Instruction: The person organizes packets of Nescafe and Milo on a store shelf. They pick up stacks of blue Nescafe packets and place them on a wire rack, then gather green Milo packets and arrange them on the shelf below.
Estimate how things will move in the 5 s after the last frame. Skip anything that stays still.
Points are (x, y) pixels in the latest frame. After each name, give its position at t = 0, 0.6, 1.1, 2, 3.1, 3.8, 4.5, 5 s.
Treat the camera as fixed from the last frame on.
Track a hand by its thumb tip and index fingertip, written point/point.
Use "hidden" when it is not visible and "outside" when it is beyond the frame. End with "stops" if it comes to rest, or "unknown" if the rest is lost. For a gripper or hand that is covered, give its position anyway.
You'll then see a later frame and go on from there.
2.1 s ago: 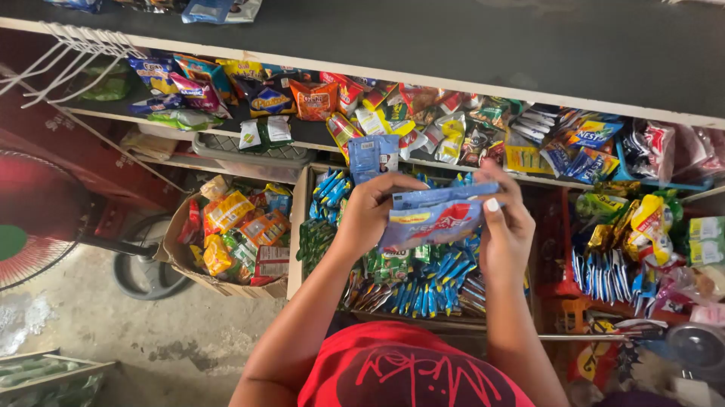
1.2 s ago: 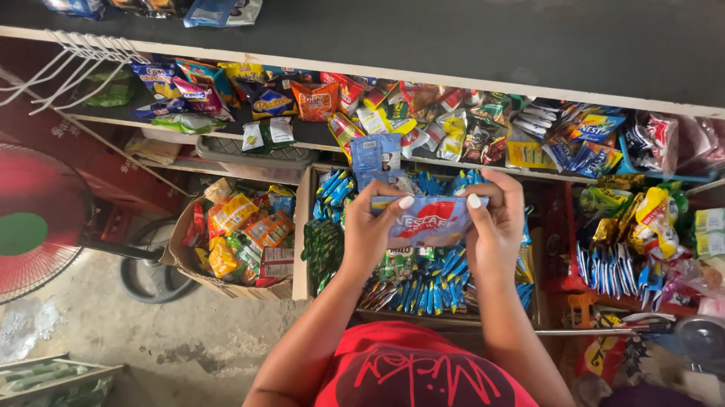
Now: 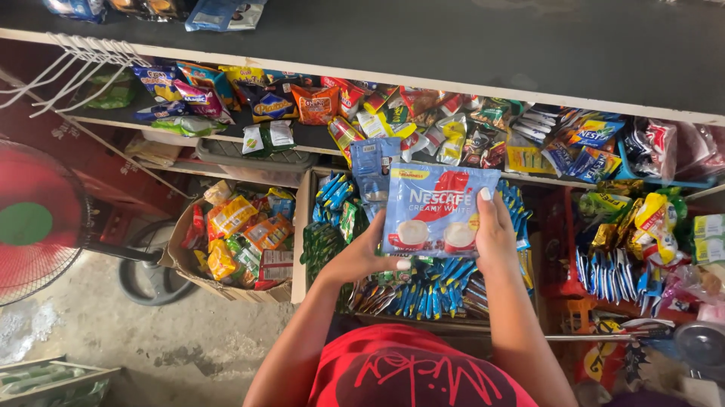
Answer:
blue Nescafe Creamy White sachet bundle: (439, 210) (436, 213) (444, 217) (438, 217) (454, 201) (440, 196) (490, 167) (478, 190)
left hand: (406, 267)/(392, 205) (382, 218)/(392, 212) (385, 197)/(387, 186) (405, 188)/(414, 185) (428, 211)/(409, 180) (416, 202)/(397, 175) (411, 233)/(410, 213) (392, 192)/(405, 176)
right hand: (486, 194)/(472, 185) (488, 198)/(471, 188) (500, 201)/(480, 188) (484, 203)/(470, 186) (503, 188)/(511, 170) (465, 204)/(467, 186) (535, 182)/(518, 162) (520, 203)/(510, 198)

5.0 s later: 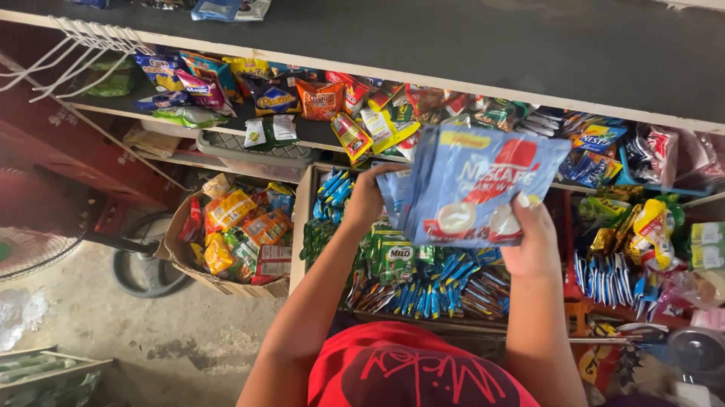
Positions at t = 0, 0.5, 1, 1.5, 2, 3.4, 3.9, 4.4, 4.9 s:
blue Nescafe Creamy White sachet bundle: (481, 187) (448, 206) (447, 208) (453, 200) (460, 187) (438, 178) (445, 198) (448, 208) (441, 205)
left hand: (394, 186)/(407, 170) (410, 170)/(425, 155) (413, 178)/(429, 160) (396, 174)/(409, 166) (446, 228)/(417, 161) (412, 203)/(406, 162) (411, 220)/(408, 175) (408, 241)/(412, 179) (407, 236)/(405, 180)
right hand: (523, 200)/(513, 195) (481, 219)/(481, 188) (475, 217)/(476, 191) (481, 212)/(484, 188) (482, 196)/(489, 176) (472, 169)/(455, 163) (490, 161)/(479, 158) (496, 161)/(499, 157) (491, 170)/(488, 161)

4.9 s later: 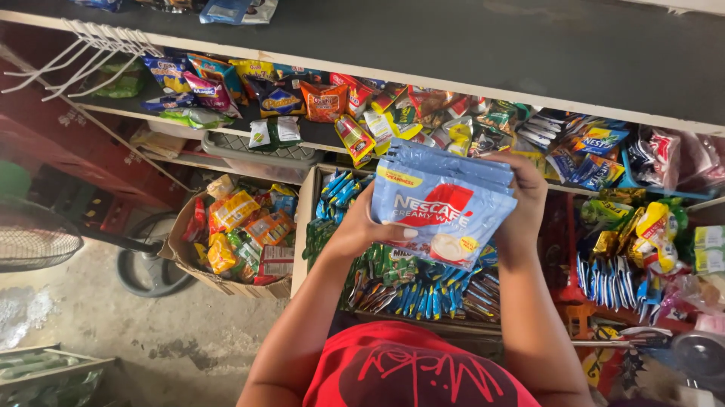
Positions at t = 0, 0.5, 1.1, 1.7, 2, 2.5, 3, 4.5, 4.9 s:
blue Nescafe Creamy White sachet bundle: (442, 203) (440, 198) (456, 210) (440, 186) (449, 186) (453, 210) (446, 191) (455, 198) (377, 185)
left hand: (408, 235)/(406, 179) (415, 233)/(401, 178) (421, 245)/(386, 160) (416, 189)/(393, 150) (384, 157)/(381, 121) (401, 169)/(421, 158) (395, 149)/(401, 118) (392, 197)/(388, 156) (354, 179)/(341, 169)
right hand: (492, 169)/(488, 160) (535, 197)/(497, 165) (474, 234)/(513, 144) (499, 224)/(475, 222) (516, 201)/(474, 173) (521, 223)/(486, 176) (504, 220)/(462, 173) (491, 232)/(474, 181) (412, 198)/(409, 167)

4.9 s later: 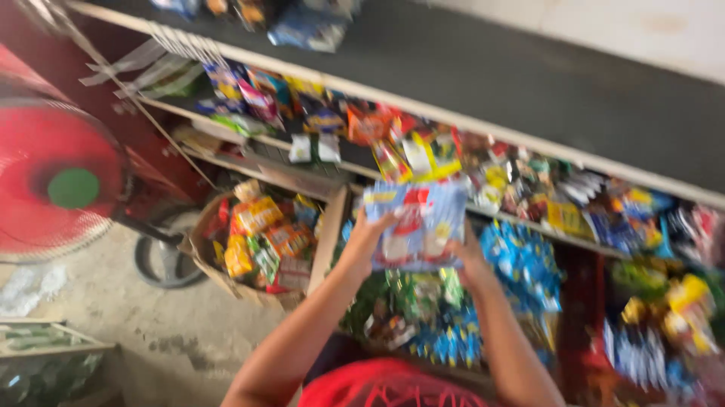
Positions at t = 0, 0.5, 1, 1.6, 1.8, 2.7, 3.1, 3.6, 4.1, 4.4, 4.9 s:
blue Nescafe Creamy White sachet bundle: (416, 224) (370, 96) (390, 44) (399, 44) (401, 48) (331, 38) (317, 4) (314, 3) (325, 25) (313, 32) (313, 32)
folded blue Nescafe sachet strip: (312, 23) (312, 23) (312, 23) (312, 23) outside outside outside outside outside outside hidden
left hand: (396, 214)/(382, 201) (349, 102)/(325, 68) (370, 94)/(355, 10) (296, 69)/(299, 67) (298, 71)/(308, 49) outside (305, 10)/outside (314, 46)/outside (317, 59)/(278, 3) (317, 50)/(266, 1) (302, 110)/(253, 83)
right hand: (450, 244)/(449, 211) (390, 132)/(411, 94) (408, 104)/(419, 67) (415, 84)/(418, 61) (418, 88)/(421, 65) (347, 67)/(359, 31) (328, 44)/(349, 7) (380, 25)/(390, 19) (371, 41)/(360, 59) (385, 37)/(383, 61) (493, 181)/(486, 174)

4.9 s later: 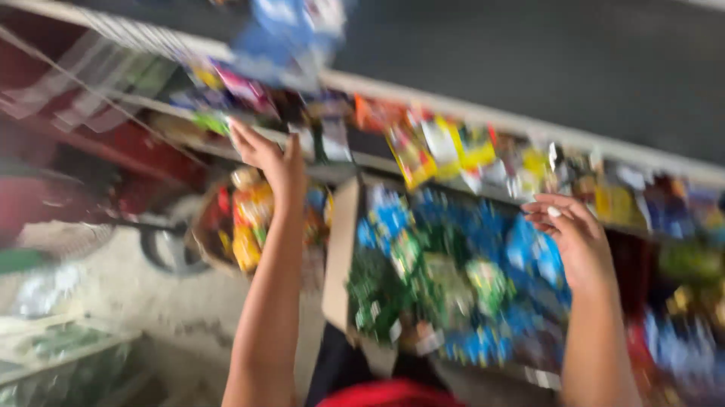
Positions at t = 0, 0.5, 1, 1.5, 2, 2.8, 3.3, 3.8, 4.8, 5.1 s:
green Milo sachet bundle: hidden (463, 302) (467, 306) (512, 300) (545, 344) (581, 316) (649, 327) (596, 319) (620, 358) (602, 353)
left hand: (301, 137)/(236, 115) (419, 278)/(422, 286) (458, 322)/(446, 305) (495, 318)/(491, 308) (526, 312)/(525, 269) (551, 294)/(560, 284) (532, 328)/(530, 286) (518, 251)/(536, 238) (574, 328)/(594, 319) (573, 328)/(589, 320)
right hand: (553, 213)/(541, 201) (560, 322)/(555, 316) (468, 324)/(482, 321) (538, 299)/(536, 289) (585, 313)/(572, 317) (569, 311)/(643, 301) (709, 338)/(704, 298) (708, 341)/(690, 292) (606, 360)/(641, 351) (599, 350)/(625, 335)

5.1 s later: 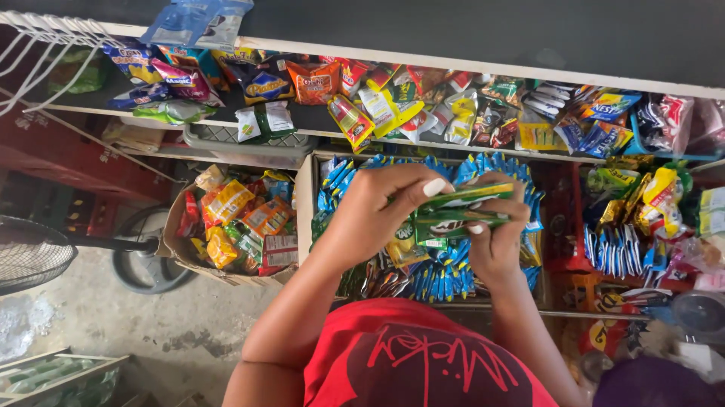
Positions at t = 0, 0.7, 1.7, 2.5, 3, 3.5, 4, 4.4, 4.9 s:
green Milo sachet bundle: (462, 211) (460, 210) (517, 206) (473, 218) (465, 212) (412, 93) outside outside outside
left hand: (434, 193)/(445, 184) (456, 200)/(467, 175) (410, 201)/(416, 184) (430, 187)/(454, 171) (444, 190)/(457, 172) (399, 130)/(367, 72) (335, 7)/outside outside outside
right hand: (471, 218)/(490, 202) (473, 204)/(509, 183) (567, 200)/(543, 170) (484, 229)/(496, 195) (459, 233)/(475, 196) (422, 100)/(443, 52) outside outside outside

